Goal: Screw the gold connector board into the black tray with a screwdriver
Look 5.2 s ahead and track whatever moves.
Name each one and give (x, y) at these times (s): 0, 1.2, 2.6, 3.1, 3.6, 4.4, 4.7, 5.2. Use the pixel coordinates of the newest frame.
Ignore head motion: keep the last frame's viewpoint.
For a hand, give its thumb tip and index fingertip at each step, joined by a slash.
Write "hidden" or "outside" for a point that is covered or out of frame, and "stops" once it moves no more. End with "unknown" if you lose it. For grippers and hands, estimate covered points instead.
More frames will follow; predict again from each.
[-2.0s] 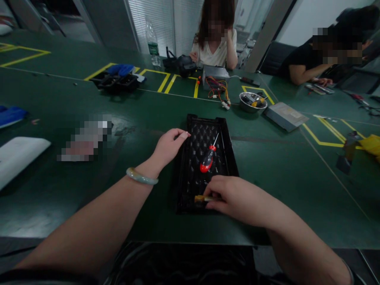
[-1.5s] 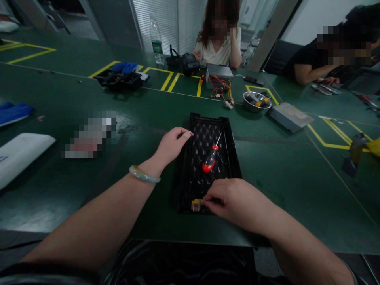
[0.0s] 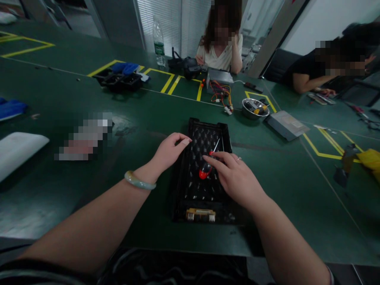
red and black screwdriver: (208, 165) (218, 160) (262, 160) (247, 168) (239, 177) (239, 193) (242, 204) (245, 212)
left hand: (189, 140)/(190, 141) (188, 140)/(190, 142) (202, 185)/(203, 183) (193, 206)/(193, 203) (195, 199)/(193, 202) (194, 199)/(192, 204) (193, 199)/(192, 203) (193, 198)/(190, 202)
right hand: (219, 170)/(205, 157) (221, 166)/(216, 154) (258, 162)/(262, 156) (242, 174)/(244, 163) (231, 183)/(236, 169) (226, 205)/(229, 202) (224, 215)/(235, 200) (225, 222)/(234, 204)

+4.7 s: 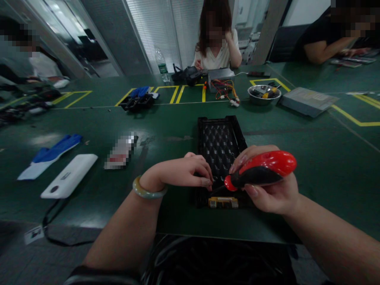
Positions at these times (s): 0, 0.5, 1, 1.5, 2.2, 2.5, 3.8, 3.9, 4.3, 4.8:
red and black screwdriver: (254, 173) (257, 179) (253, 179) (250, 173) (262, 155) (269, 135) (276, 135) (278, 135) (270, 138) (264, 140)
left hand: (212, 185)/(212, 191) (212, 185)/(210, 190) (210, 189)/(210, 193) (210, 190)/(209, 195) (210, 190)/(209, 195) (211, 187)/(209, 193) (228, 184)/(229, 188) (229, 184)/(230, 188) (228, 174)/(231, 175) (222, 163)/(226, 160)
right hand: (241, 189)/(244, 168) (241, 193)/(244, 171) (238, 195)/(239, 170) (236, 210)/(238, 177) (246, 174)/(246, 149) (256, 142)/(259, 129) (261, 141)/(265, 131) (263, 141)/(266, 132) (255, 147)/(260, 137) (250, 151)/(255, 141)

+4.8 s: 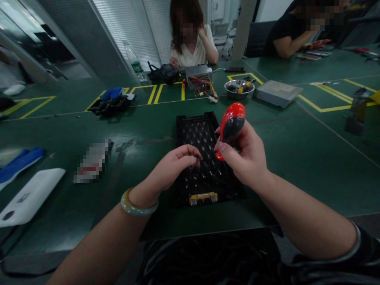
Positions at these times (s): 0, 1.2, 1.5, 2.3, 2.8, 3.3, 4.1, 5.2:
red and black screwdriver: (229, 133) (229, 130) (228, 130) (240, 125) (252, 125) (235, 152) (234, 152) (253, 116)
left hand: (197, 160)/(201, 157) (212, 188)/(214, 190) (213, 186)/(214, 189) (215, 186)/(215, 187) (213, 187)/(216, 189) (209, 188)/(213, 189) stops
right hand: (217, 145)/(220, 135) (218, 143)/(221, 133) (218, 144)/(221, 134) (226, 137)/(230, 129) (238, 137)/(242, 123) (219, 168)/(219, 152) (218, 172)/(217, 154) (235, 126)/(247, 112)

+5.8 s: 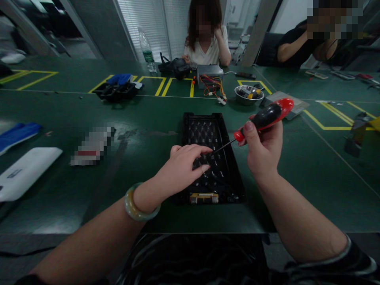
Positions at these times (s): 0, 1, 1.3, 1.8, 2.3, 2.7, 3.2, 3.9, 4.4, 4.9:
red and black screwdriver: (259, 123) (271, 132) (269, 132) (272, 132) (274, 132) (274, 132) (297, 145) (262, 153) (284, 152) (267, 157)
left hand: (208, 166)/(212, 154) (221, 183)/(223, 185) (221, 188)/(221, 193) (222, 191)/(219, 192) (221, 190)/(216, 190) (223, 190)/(215, 188) (223, 189)/(217, 187) (223, 188)/(222, 187) (222, 196)/(220, 194) (222, 194)/(222, 192)
right hand: (244, 126)/(252, 122) (250, 138)/(259, 126) (248, 140)/(254, 128) (250, 138)/(256, 126) (254, 139)/(260, 127) (250, 139)/(259, 128) (273, 158)/(273, 143) (238, 166)/(241, 151) (260, 164)/(262, 149) (242, 174)/(246, 154)

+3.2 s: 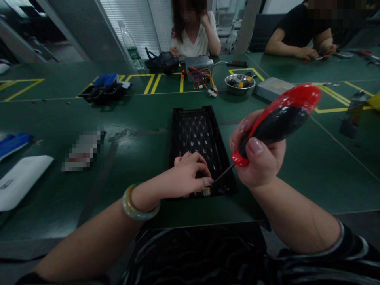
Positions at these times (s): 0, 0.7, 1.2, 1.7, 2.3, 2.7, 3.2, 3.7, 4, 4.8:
red and black screwdriver: (268, 129) (239, 141) (257, 138) (243, 145) (231, 137) (228, 141) (237, 145) (238, 132) (275, 116) (204, 149)
left hand: (213, 182)/(209, 181) (212, 181)/(212, 180) (212, 189)/(210, 187) (211, 187)/(212, 185) (213, 190)/(210, 186) (212, 190)/(210, 185) (214, 190)/(211, 186) (214, 189)/(210, 185) (214, 191)/(212, 184) (183, 142)/(186, 139)
right hand: (245, 145)/(248, 129) (217, 157)/(219, 141) (235, 152)/(237, 137) (221, 164)/(223, 144) (202, 167)/(217, 136) (210, 165)/(215, 138) (223, 165)/(214, 135) (219, 144)/(225, 126) (277, 105)/(267, 101) (209, 145)/(196, 147)

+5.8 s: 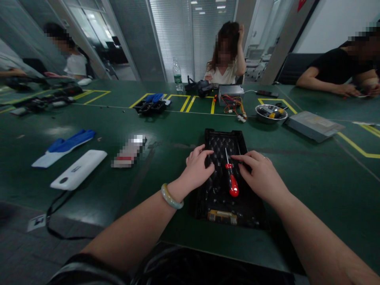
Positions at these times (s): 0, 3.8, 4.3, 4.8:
black plastic tray: (226, 176) (348, 190) hidden hidden
left hand: (211, 164)/(212, 153) (209, 153)/(205, 144) stops
right hand: (241, 165)/(233, 158) outside unknown

